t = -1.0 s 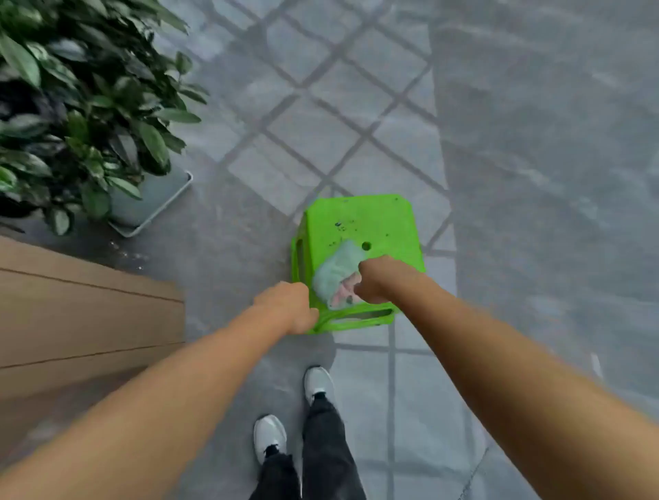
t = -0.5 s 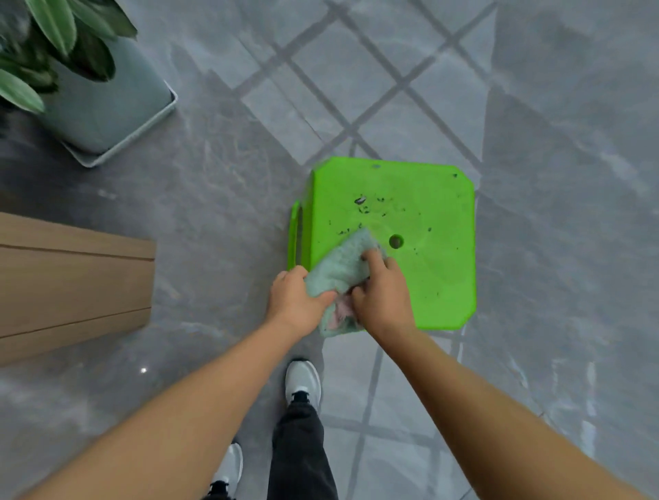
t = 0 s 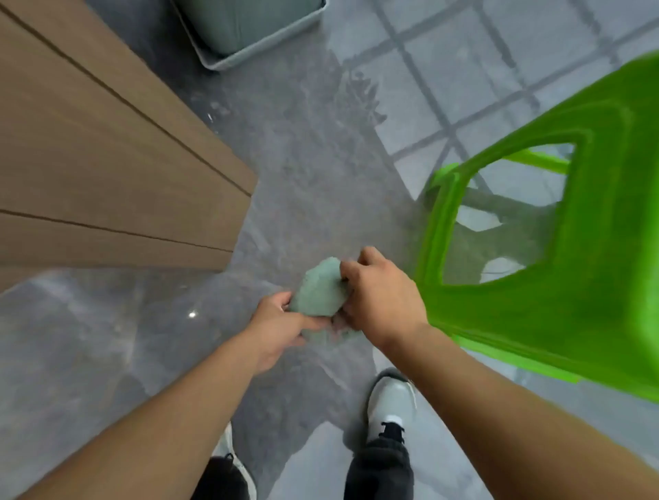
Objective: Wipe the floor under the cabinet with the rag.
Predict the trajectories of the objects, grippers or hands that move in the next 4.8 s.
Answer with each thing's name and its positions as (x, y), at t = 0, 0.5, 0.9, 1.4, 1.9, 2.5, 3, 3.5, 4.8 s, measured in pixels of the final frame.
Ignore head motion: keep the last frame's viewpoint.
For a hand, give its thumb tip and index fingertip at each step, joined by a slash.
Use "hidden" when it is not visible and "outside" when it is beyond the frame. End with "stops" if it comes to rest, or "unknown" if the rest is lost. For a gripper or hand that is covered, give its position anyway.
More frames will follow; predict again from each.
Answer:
green and pink rag: (322, 294) (252, 239) (246, 252) (246, 247) (258, 210) (272, 177) (202, 304) (141, 276) (193, 291)
left hand: (331, 327)/(320, 301) (253, 252)/(248, 250) (259, 323)/(206, 306) (252, 326)/(205, 312) (253, 325)/(201, 311) (252, 326)/(201, 311) (241, 319)/(199, 311) (262, 336)/(218, 313) (264, 334)/(219, 311)
right hand: (349, 302)/(347, 281) (276, 228)/(275, 216) (234, 272)/(248, 235) (236, 263)/(248, 235) (253, 222)/(264, 196) (269, 185)/(274, 160) (214, 319)/(197, 296) (154, 287)/(138, 274) (204, 307)/(182, 288)

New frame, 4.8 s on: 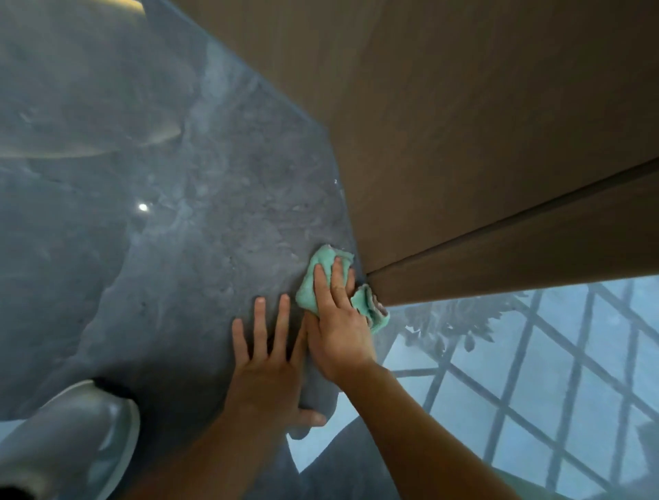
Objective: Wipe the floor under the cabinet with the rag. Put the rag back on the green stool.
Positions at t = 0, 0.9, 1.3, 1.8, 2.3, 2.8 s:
green and pink rag: (335, 283) (440, 326) (482, 325) (413, 363) outside hidden
left hand: (325, 440)/(301, 325) (331, 412)/(302, 306) (336, 414)/(304, 309) (355, 390)/(324, 312) outside unknown
right hand: (308, 307)/(323, 260) (424, 342)/(430, 305) (451, 337)/(464, 303) (424, 361)/(425, 338) outside unknown

